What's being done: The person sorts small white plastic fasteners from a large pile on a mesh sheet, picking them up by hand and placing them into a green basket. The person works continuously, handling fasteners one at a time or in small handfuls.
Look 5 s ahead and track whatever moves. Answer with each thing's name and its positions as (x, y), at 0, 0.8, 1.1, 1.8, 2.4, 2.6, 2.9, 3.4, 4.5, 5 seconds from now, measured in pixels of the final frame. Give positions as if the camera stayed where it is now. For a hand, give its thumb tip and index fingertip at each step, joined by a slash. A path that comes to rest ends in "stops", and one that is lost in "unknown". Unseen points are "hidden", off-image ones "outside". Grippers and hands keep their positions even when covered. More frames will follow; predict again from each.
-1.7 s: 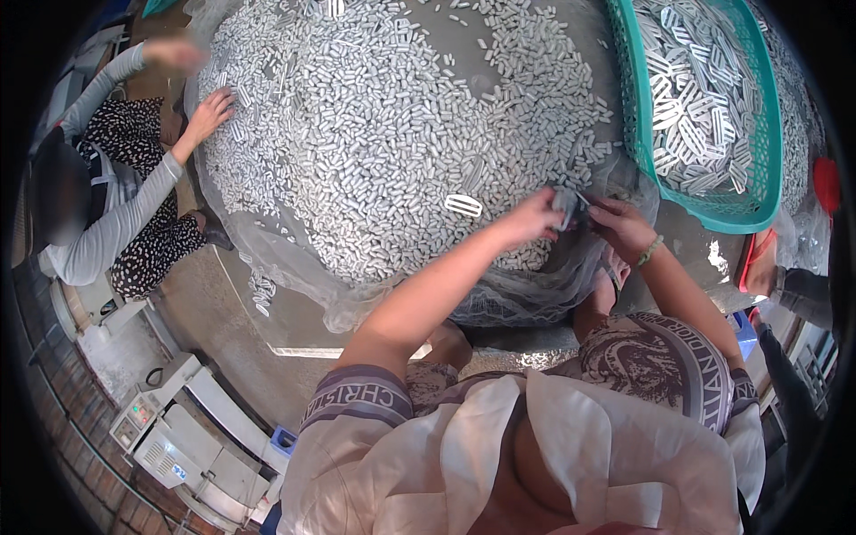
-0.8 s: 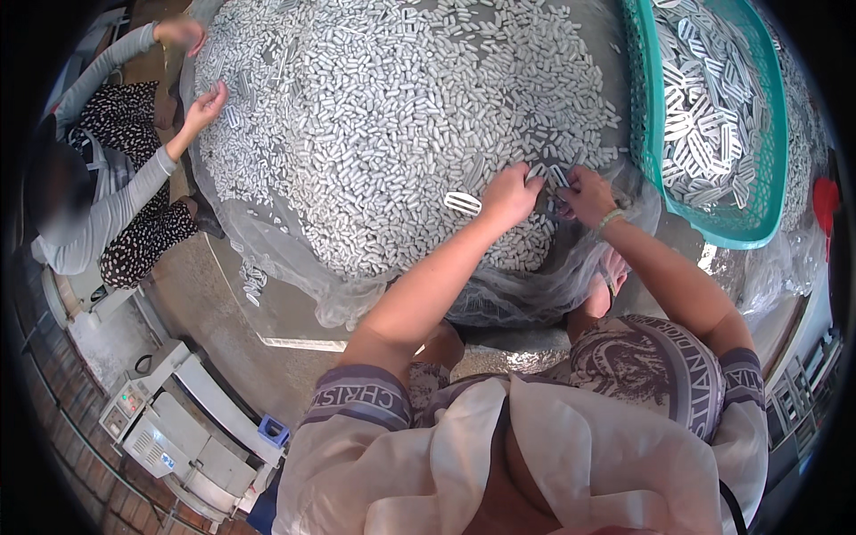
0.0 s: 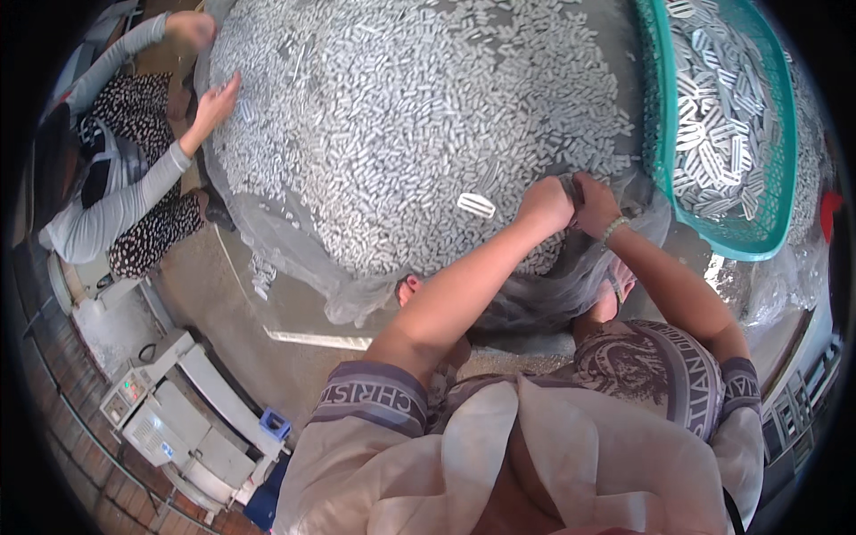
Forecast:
stack of white slotted fasteners: (572, 191) (549, 214) (550, 213) (565, 216) (577, 207) (585, 177) (583, 212) (584, 256) (613, 251) (602, 226)
left hand: (564, 193)/(555, 193) (545, 224)/(536, 229) (544, 233)/(536, 224) (559, 247)/(555, 234) (576, 215)/(568, 218) (580, 191)/(563, 207) (573, 234)/(559, 249) (574, 290)/(565, 279) (594, 282)/(588, 270) (595, 261)/(576, 254)
right hand: (571, 196)/(574, 176) (555, 236)/(536, 197) (555, 231)/(549, 192) (556, 227)/(566, 205) (582, 195)/(587, 186) (589, 175)/(596, 165) (570, 225)/(582, 200) (563, 277)/(576, 241) (590, 267)/(599, 238) (578, 246)/(589, 220)

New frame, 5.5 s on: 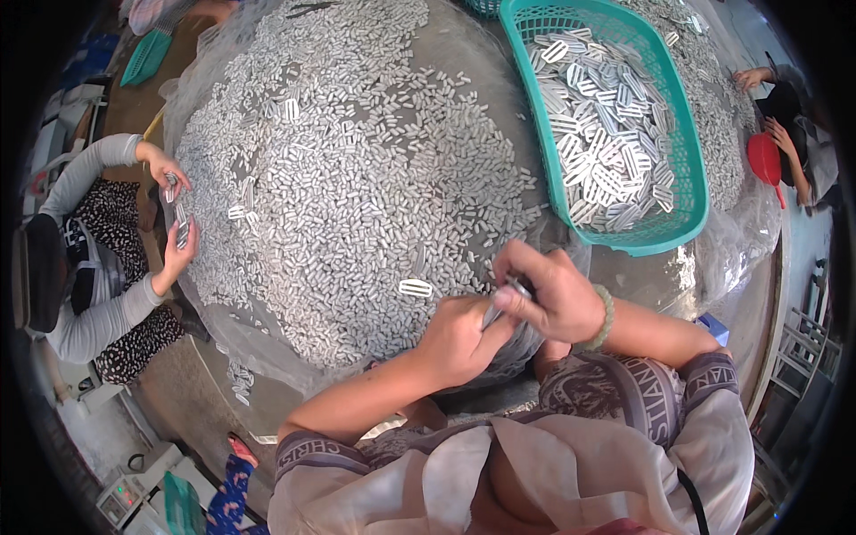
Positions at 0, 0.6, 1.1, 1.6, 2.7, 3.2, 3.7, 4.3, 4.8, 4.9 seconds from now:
stack of white slotted fasteners: (511, 292) (566, 206) hidden hidden hidden hidden hidden hidden hidden hidden
white slotted fastener: (416, 288) (416, 288) (421, 286) (340, 227) hidden hidden hidden hidden hidden hidden
handful of white slotted fasteners: hidden hidden (515, 258) hidden (516, 216) (482, 212) (490, 209) (483, 249) (524, 232) (520, 241)
handful of white slotted fasteners: hidden hidden hidden hidden hidden hidden (390, 204) (416, 218) (460, 236) (456, 237)
left hand: (516, 321)/(509, 310) (496, 266)/(496, 247) (423, 296)/(410, 283) (356, 230)/(350, 217) (403, 227)/(411, 214) (412, 219)/(412, 208) (400, 214)/(398, 200) (417, 225)/(406, 212) (455, 263)/(444, 246) (453, 262)/(444, 244)
right hand: (490, 299)/(501, 277) (568, 183)/(560, 215) (497, 267)/(496, 264) (454, 270)/(440, 266) (514, 227)/(505, 213) (474, 224)/(479, 204) (484, 222)/(487, 204) (488, 255)/(479, 235) (515, 246)/(511, 236) (516, 250)/(509, 240)

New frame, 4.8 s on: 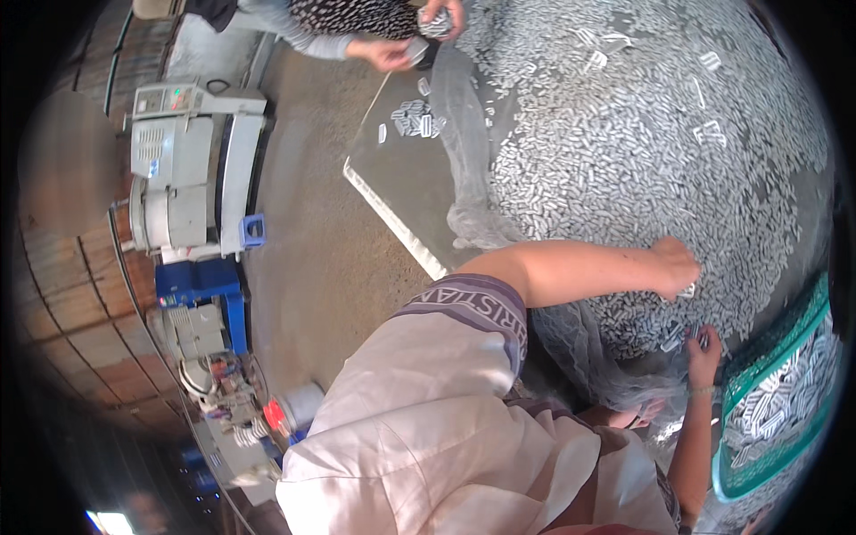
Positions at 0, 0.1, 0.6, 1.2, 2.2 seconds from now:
handful of white slotted fasteners: (701, 340) (696, 342) (698, 351) (691, 358) (688, 366)
handful of white slotted fasteners: (687, 288) (685, 284) (694, 281) (704, 315) (705, 308)
left hand: (664, 294)/(672, 276) (664, 292)/(673, 274) (689, 293)/(702, 279) (687, 327)/(706, 316) (688, 326)/(703, 320)
right hand: (688, 337)/(694, 329) (688, 342)/(693, 331) (707, 327)/(700, 313) (697, 337)/(697, 335) (694, 344)/(695, 344)

